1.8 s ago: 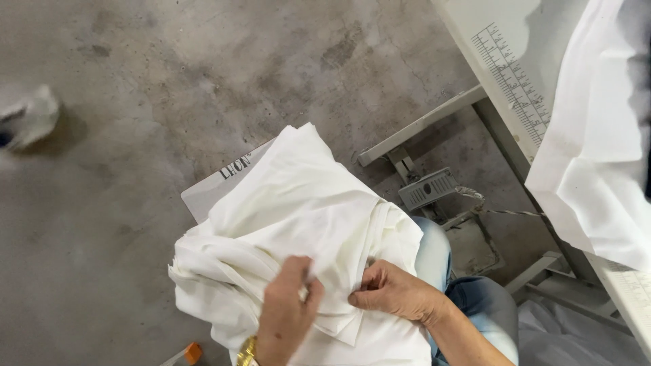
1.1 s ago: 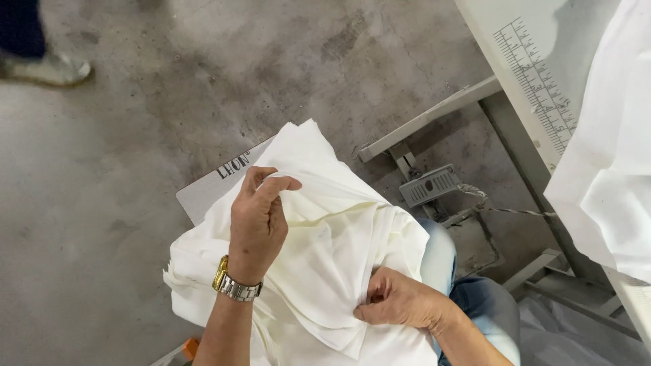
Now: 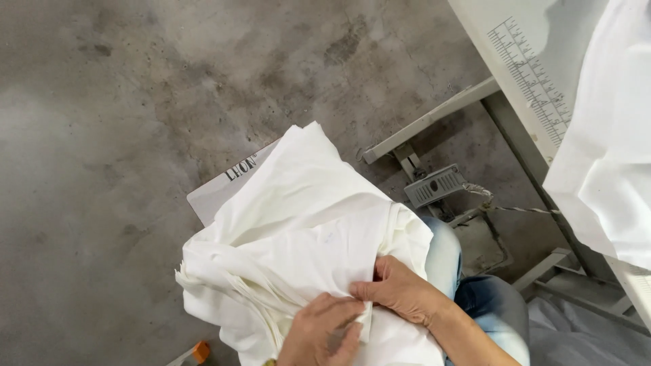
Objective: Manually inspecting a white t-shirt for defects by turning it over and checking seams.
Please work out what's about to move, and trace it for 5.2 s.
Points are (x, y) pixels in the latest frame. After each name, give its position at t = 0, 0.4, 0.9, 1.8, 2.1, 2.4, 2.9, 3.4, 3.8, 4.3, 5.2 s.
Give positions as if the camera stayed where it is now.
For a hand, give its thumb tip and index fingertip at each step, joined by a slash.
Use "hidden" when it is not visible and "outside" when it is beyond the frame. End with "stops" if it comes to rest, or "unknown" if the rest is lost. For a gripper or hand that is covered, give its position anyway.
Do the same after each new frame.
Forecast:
stack of white t-shirt fabric: (308, 250) (307, 248) (309, 245) (313, 253) (312, 252) (309, 254) (309, 256) (308, 252) (308, 241) (313, 244) (319, 243)
left hand: (360, 324)/(364, 309) (284, 156)/(267, 136) (273, 162)/(274, 154) (344, 308)/(354, 299) (347, 311)/(354, 307) (352, 320)/(350, 319) (343, 317)/(346, 316) (333, 304)/(346, 302) (334, 296)/(344, 291) (293, 187)/(296, 184) (296, 159)/(300, 166)
right hand: (348, 290)/(341, 284) (348, 292)/(336, 280) (350, 291)/(336, 275) (361, 247)/(374, 244) (358, 265)/(359, 264) (340, 263)/(351, 257) (343, 274)/(359, 270) (347, 285)/(338, 280) (353, 292)/(336, 267) (342, 271)/(343, 256) (347, 266)/(339, 256)

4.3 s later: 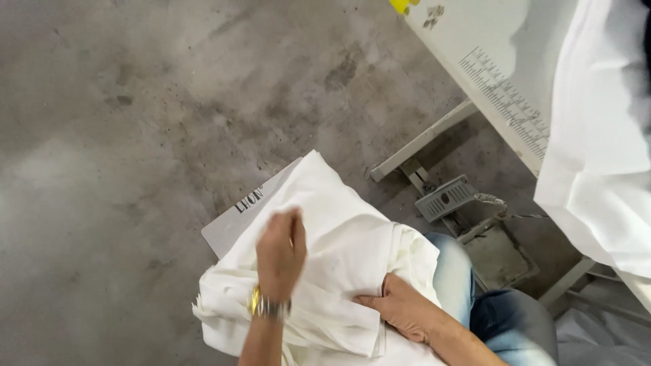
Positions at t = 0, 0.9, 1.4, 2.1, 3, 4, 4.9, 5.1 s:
left hand: (297, 218)/(300, 215) (299, 191)/(304, 197) (343, 234)/(306, 242) (348, 325)/(355, 326) (359, 335)/(354, 350) (290, 184)/(289, 191) (343, 298)/(340, 265) (342, 319)/(364, 283)
right hand: (350, 297)/(352, 281) (354, 292)/(347, 282) (348, 296)/(336, 288) (366, 311)/(347, 295) (355, 293)/(352, 274) (353, 298)/(350, 272) (363, 297)/(346, 287) (367, 263)/(351, 272)

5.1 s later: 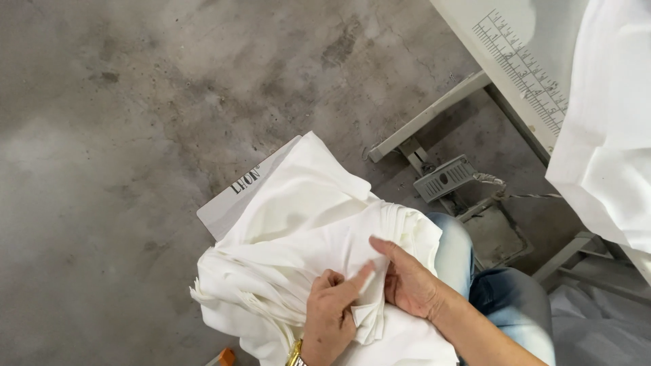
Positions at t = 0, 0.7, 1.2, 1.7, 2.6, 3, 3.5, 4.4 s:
left hand: (345, 300)/(368, 264) (359, 309)/(383, 294) (352, 312)/(359, 276) (369, 288)/(369, 284) (349, 281)/(349, 281) (352, 283)/(351, 287) (352, 297)/(355, 277) (292, 203)/(297, 201)
right hand: (371, 244)/(354, 253) (356, 272)/(364, 260) (352, 274)/(352, 258) (384, 279)/(368, 269) (372, 286)/(360, 269) (362, 276)/(350, 267) (365, 280)/(367, 276) (380, 300)/(369, 301)

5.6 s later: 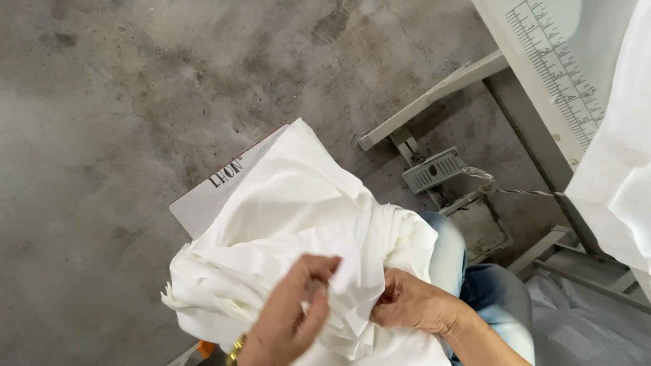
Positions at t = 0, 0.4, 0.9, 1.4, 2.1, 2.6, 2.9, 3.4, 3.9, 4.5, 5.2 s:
stack of white t-shirt fabric: (303, 254) (302, 255) (302, 260) (302, 258) (301, 258) (297, 259) (296, 256) (295, 257) (297, 260) (305, 299) (316, 318)
left hand: (325, 288)/(338, 283) (343, 329)/(354, 318) (275, 150)/(270, 155) (259, 154)/(261, 151) (329, 275)/(309, 276) (353, 319)/(360, 318) (337, 338)/(356, 320) (359, 280)/(308, 223) (361, 292)/(311, 240) (355, 337)/(351, 304) outside/(365, 333)
right hand: (365, 319)/(347, 311) (348, 274)/(351, 296) (348, 293)/(343, 296) (351, 296)/(340, 285) (356, 305)/(352, 308) (362, 270)/(343, 275) (356, 301)/(360, 313) (366, 321)/(379, 321) (364, 318)/(364, 321) (348, 311)/(393, 329) (368, 327)/(394, 359)

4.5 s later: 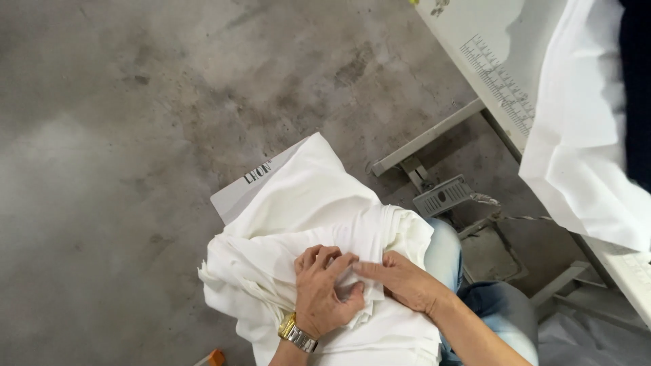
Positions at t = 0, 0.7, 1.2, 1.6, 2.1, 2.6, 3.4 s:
stack of white t-shirt fabric: (319, 254) (327, 266) (329, 266) (329, 264) (315, 260) (315, 255) (319, 249)
left hand: (359, 290)/(356, 262) (378, 317)/(367, 283) (347, 278)/(349, 273) (302, 233)/(306, 229) (310, 205)/(305, 188) (347, 292)/(359, 282) (323, 189)/(299, 181)
right hand: (353, 265)/(390, 282) (369, 278)/(390, 302) (364, 294)/(358, 298) (373, 305)/(362, 299) (367, 305)/(360, 308) (373, 255)/(359, 264) (354, 268)/(351, 277)

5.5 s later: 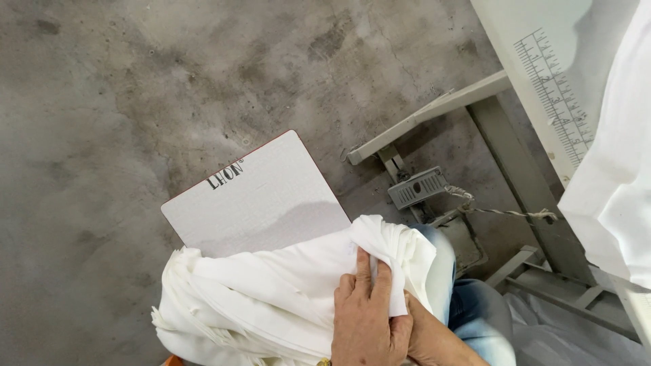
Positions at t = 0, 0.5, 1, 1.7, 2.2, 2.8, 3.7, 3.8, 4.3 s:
stack of white t-shirt fabric: (300, 295) (305, 305) (314, 297) (314, 304) (315, 307) (340, 340) (321, 344) stops
left hand: (406, 315)/(383, 259) (317, 295)/(328, 291) (337, 318)/(330, 276) (311, 301)/(304, 304) (307, 291)/(295, 271) (270, 309)/(277, 303) (261, 332)/(244, 306) (261, 338)/(231, 319) (265, 341)/(251, 322)

